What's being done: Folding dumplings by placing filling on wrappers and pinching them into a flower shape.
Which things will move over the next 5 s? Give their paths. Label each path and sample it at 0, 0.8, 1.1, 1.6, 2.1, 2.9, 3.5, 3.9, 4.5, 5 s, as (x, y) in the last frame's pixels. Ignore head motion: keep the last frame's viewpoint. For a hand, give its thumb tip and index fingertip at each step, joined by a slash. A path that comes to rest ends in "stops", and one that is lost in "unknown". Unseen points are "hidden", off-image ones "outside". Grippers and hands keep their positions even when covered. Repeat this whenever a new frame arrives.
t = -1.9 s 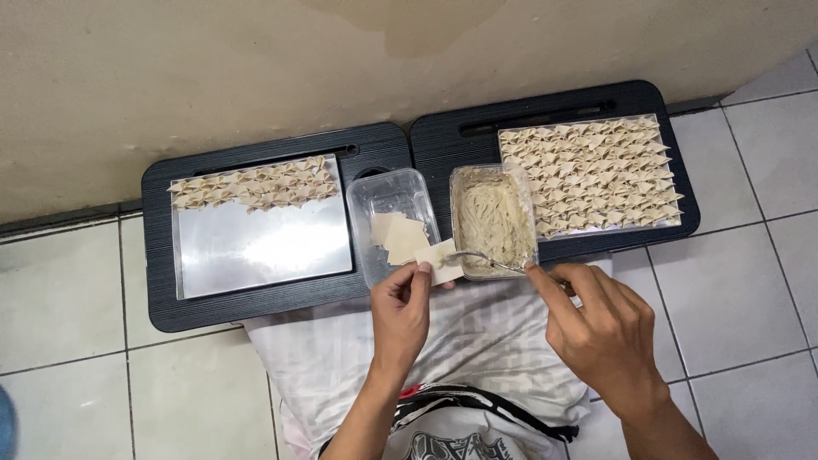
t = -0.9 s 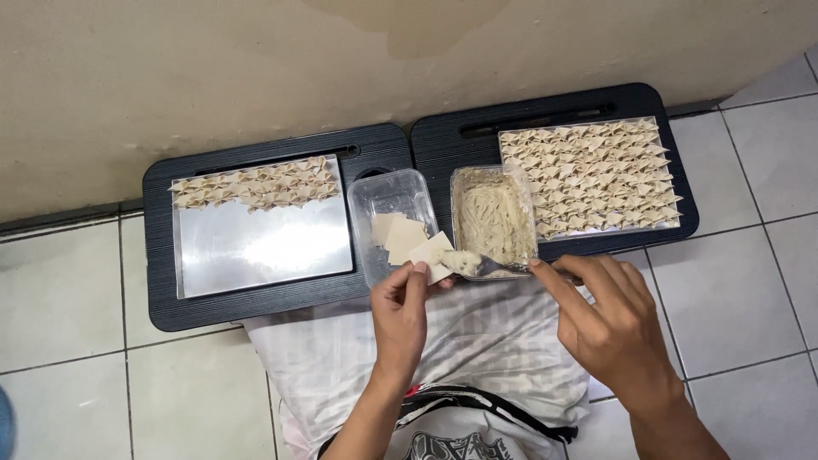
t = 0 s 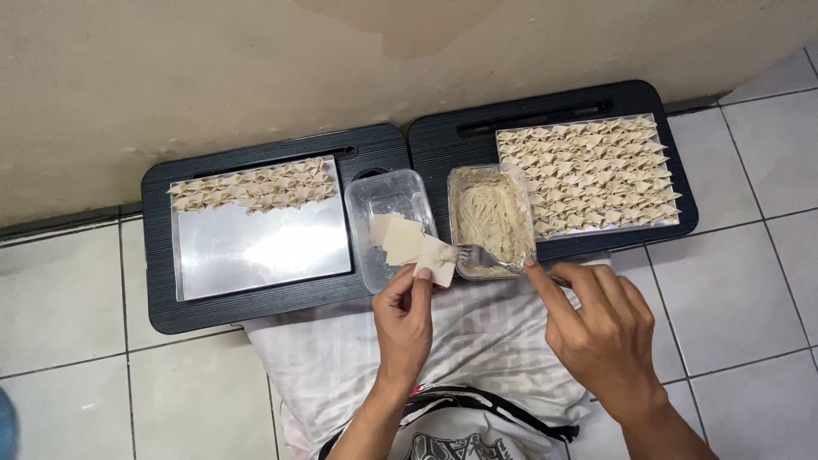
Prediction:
metal fork: (516, 266) (527, 275) (525, 278) (526, 276) (523, 274) (525, 280) (534, 274) (531, 275) (550, 266) (535, 258)
square dumpling wrapper: (436, 261) (443, 264) (453, 264) (447, 270) (448, 271) (450, 268) (452, 267) (451, 273) (443, 268) (441, 269)
left hand: (427, 274)/(442, 292) (433, 276)/(444, 288) (443, 285)/(453, 272) (434, 272)/(449, 294) (434, 271)/(448, 297) (442, 276)/(459, 281) (438, 275)/(455, 273) (440, 275)/(462, 281) (429, 270)/(459, 269) (422, 269)/(446, 258)
right hand: (569, 299)/(535, 262) (581, 300)/(550, 270) (585, 303)/(545, 278) (582, 296)/(544, 275) (581, 296)/(548, 273) (585, 303)/(544, 280) (589, 297)/(552, 276) (590, 297)/(550, 275) (598, 284)/(573, 264) (555, 265)/(538, 257)

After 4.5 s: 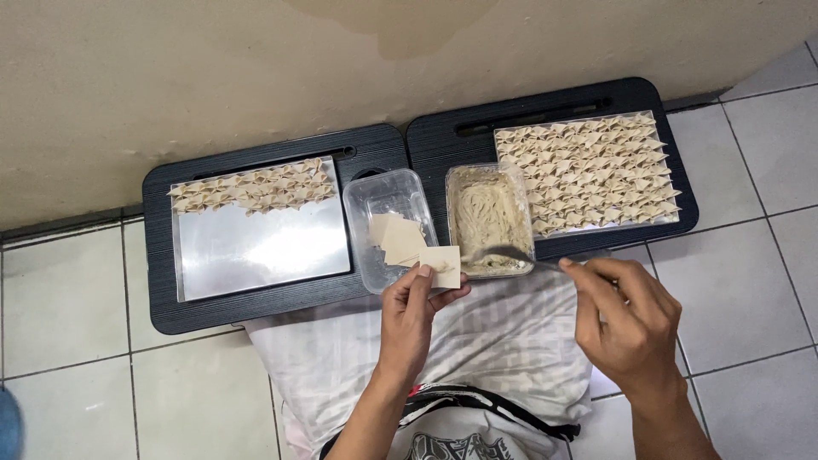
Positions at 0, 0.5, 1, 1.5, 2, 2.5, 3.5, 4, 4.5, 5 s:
square dumpling wrapper: (440, 267) (438, 269) (447, 284) (449, 290) (448, 288) (444, 276) stops
left hand: (426, 269)/(456, 268) (420, 269)/(443, 258) (432, 277)/(451, 290) (436, 284)/(449, 300) (438, 277)/(460, 281) (453, 289)/(451, 273) (454, 277)/(457, 276) (452, 277)/(458, 278) (451, 277)/(458, 277) (458, 279)/(457, 283)
right hand: (596, 281)/(570, 262) (554, 264)/(537, 256) (473, 292)/(461, 285) (471, 297)/(459, 293) (460, 294)/(462, 295) (459, 278)/(458, 280) (462, 266)/(460, 269) (454, 265)/(452, 255) stops

